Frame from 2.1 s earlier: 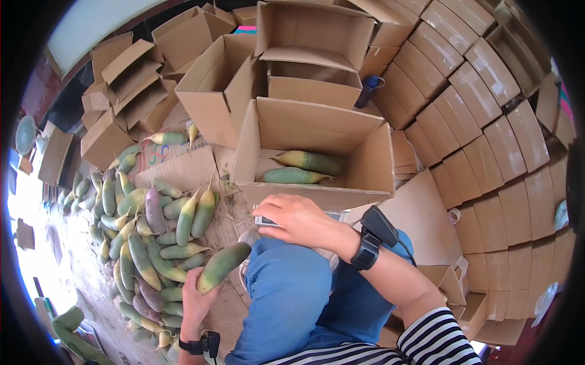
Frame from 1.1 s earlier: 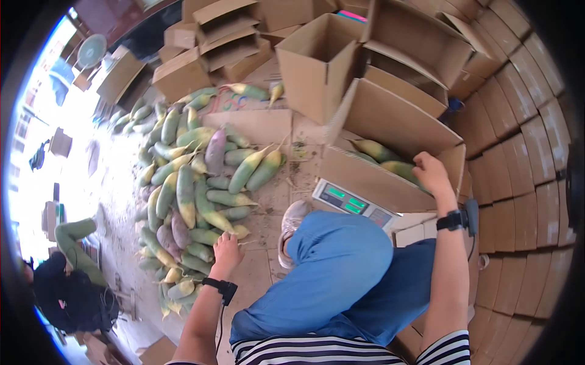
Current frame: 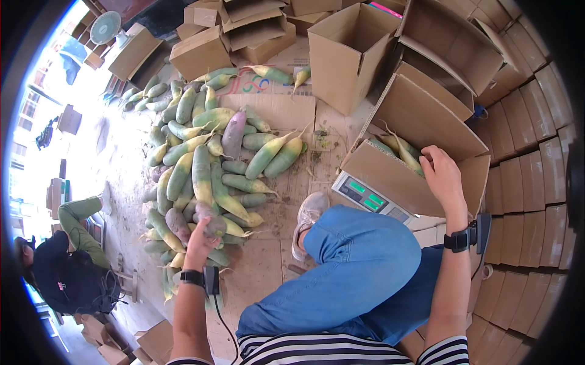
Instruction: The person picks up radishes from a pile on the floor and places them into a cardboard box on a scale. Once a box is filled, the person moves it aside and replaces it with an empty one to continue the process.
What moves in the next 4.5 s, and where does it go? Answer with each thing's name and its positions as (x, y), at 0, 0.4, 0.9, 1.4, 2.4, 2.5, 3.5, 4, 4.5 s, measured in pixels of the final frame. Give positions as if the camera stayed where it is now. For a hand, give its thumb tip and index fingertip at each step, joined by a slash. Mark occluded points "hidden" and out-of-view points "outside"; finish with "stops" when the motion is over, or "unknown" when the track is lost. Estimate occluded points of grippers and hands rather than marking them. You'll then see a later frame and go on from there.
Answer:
long purple radish: (208, 221) (322, 156) (449, 130) (417, 161) stops
dark purple radish: (177, 224) (177, 224) (177, 224) (177, 224) (185, 219) (182, 217) (460, 141) hidden hidden
left hand: (208, 220)/(212, 222) (343, 199)/(325, 156) (342, 200)/(331, 163) (224, 239)/(215, 230) (198, 219)/(196, 229) (194, 217)/(193, 225) (303, 207)/(292, 184) (226, 218)/(215, 211) (313, 97)/(310, 93)
right hand: (424, 159)/(426, 154) (413, 167)/(409, 152) (451, 150)/(469, 129) (442, 162)/(445, 144) (429, 161)/(429, 148) (430, 161)/(430, 150) (462, 146)/(485, 127) (422, 158)/(424, 143) (424, 147)/(422, 140)

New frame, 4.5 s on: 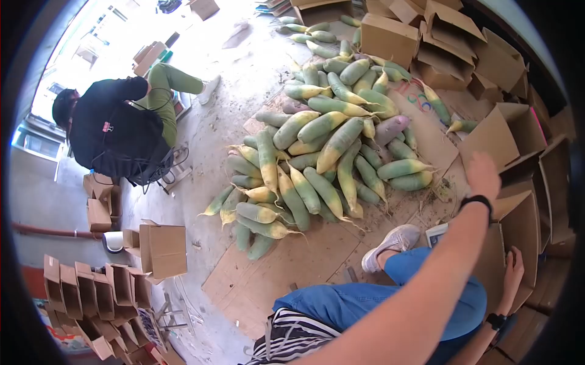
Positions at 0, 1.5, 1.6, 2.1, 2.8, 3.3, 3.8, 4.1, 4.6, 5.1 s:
long green and yellow radish: (267, 160) (364, 191) (391, 195) (529, 245) (503, 243) (495, 233) stops
large green and yellow radish: (339, 144) (339, 144) (339, 144) (339, 144) (339, 144) (339, 144) (338, 140) (345, 140) (431, 199) (536, 256)
left hand: (486, 165)/(484, 159) (355, 208)/(361, 211) (385, 215)/(388, 214) (501, 279)/(519, 241) (369, 243)/(367, 229) (328, 206)/(322, 196) (329, 165)/(315, 148) (343, 161)/(329, 152) (425, 224)/(421, 213) (498, 304)/(516, 267)
right hand: (512, 253)/(512, 248) (511, 257)/(514, 250) (514, 256)/(517, 249) (532, 258)/(526, 243) (502, 262)/(514, 250) (517, 255)/(520, 247) (515, 258)/(517, 252) (514, 257)/(516, 250) (516, 260)/(516, 248) (547, 276)/(553, 261)

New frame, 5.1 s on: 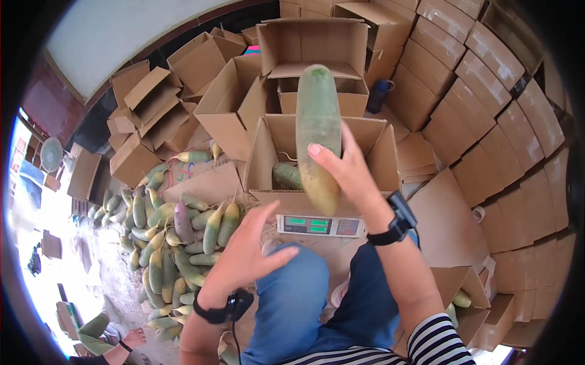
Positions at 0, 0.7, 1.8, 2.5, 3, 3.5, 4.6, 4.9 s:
large green and yellow radish: (318, 137) (310, 154) stops
tapered green and yellow radish: hidden hidden hidden (198, 322) (195, 310) (166, 291) (347, 172) (347, 172)
left hand: (294, 252)/(274, 205) (252, 293)/(234, 259) (235, 283)/(218, 262) (222, 329)/(222, 330) (205, 306)/(212, 308) (189, 335)/(190, 321) (243, 292)/(224, 262) (249, 278)/(239, 253)
right hand: (311, 148)/(321, 115) (317, 161)/(312, 137) (404, 248)/(404, 237) (401, 240)/(399, 234) (396, 244)/(395, 238) (348, 272)/(350, 251) (416, 258)/(416, 248) (397, 308)/(398, 304)

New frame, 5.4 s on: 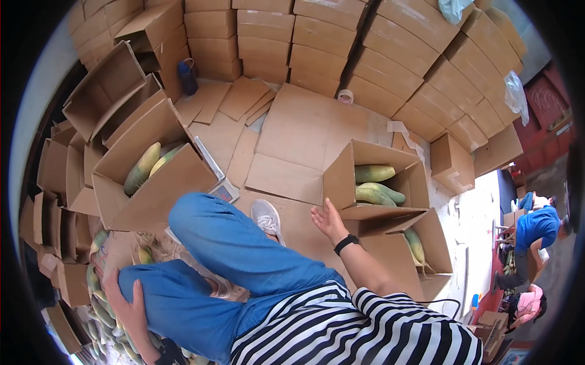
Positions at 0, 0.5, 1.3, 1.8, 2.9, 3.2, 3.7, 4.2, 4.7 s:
open cardboard box: (154, 169) (154, 169) (154, 169) (154, 169) (152, 169) (161, 164) (313, 185) (351, 217) (347, 208)
open cardboard box with green radishes: (377, 182) (375, 177) (402, 176) (406, 168) stops
left hand: (133, 284)/(115, 270) (136, 283)/(116, 267) (132, 282)/(114, 268) (133, 292)/(113, 278) (109, 208)/(110, 213) (109, 202)/(109, 205) (257, 173)/(248, 178) (298, 164)/(289, 154) (127, 243)/(120, 234)
right hand: (326, 198)/(321, 204) (337, 197)/(337, 200) (374, 210)/(370, 213) (311, 255)/(312, 248) (173, 125)/(192, 124) (203, 123)/(218, 124) (375, 204)/(374, 209) (394, 242)/(394, 251) (352, 180)/(359, 177)

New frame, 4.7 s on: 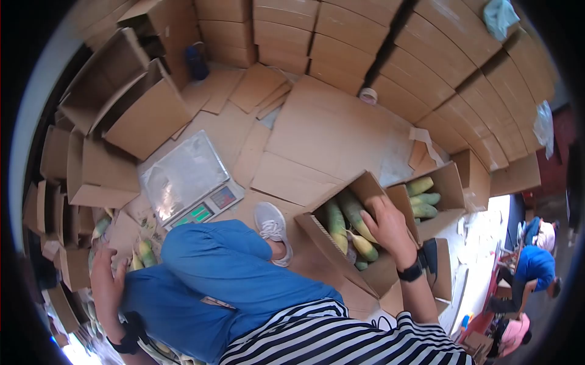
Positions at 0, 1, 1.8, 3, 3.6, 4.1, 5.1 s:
open cardboard box: (355, 235) (370, 229) (357, 222) stops
empty open cardboard box: (102, 78) (102, 78) (102, 78) (102, 78) (102, 78) (107, 84) (96, 136)
right hand: (365, 213)/(373, 208) (382, 179)/(387, 173) unknown

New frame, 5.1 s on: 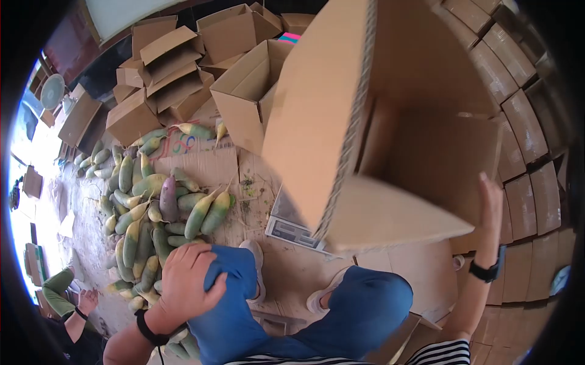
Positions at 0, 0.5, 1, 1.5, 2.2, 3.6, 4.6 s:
empty open cardboard box: (384, 137) (338, 187) (326, 207) (337, 194) (339, 190) (336, 185) (336, 185)
green radish with pale yellow root: hidden hidden hidden hidden hidden (130, 352) (169, 298)
left hand: (222, 279)/(212, 259) (199, 288)/(188, 273) (198, 290)/(186, 277) (211, 293)/(198, 280) (216, 294)/(201, 278) (197, 321)/(182, 290) (175, 297)/(177, 302)
right hand: (483, 173)/(483, 192) (402, 201)/(407, 210) (387, 237)/(395, 216) (366, 248)/(370, 234) (369, 242)/(377, 233) (318, 322)/(303, 303) (184, 321)/(172, 303)

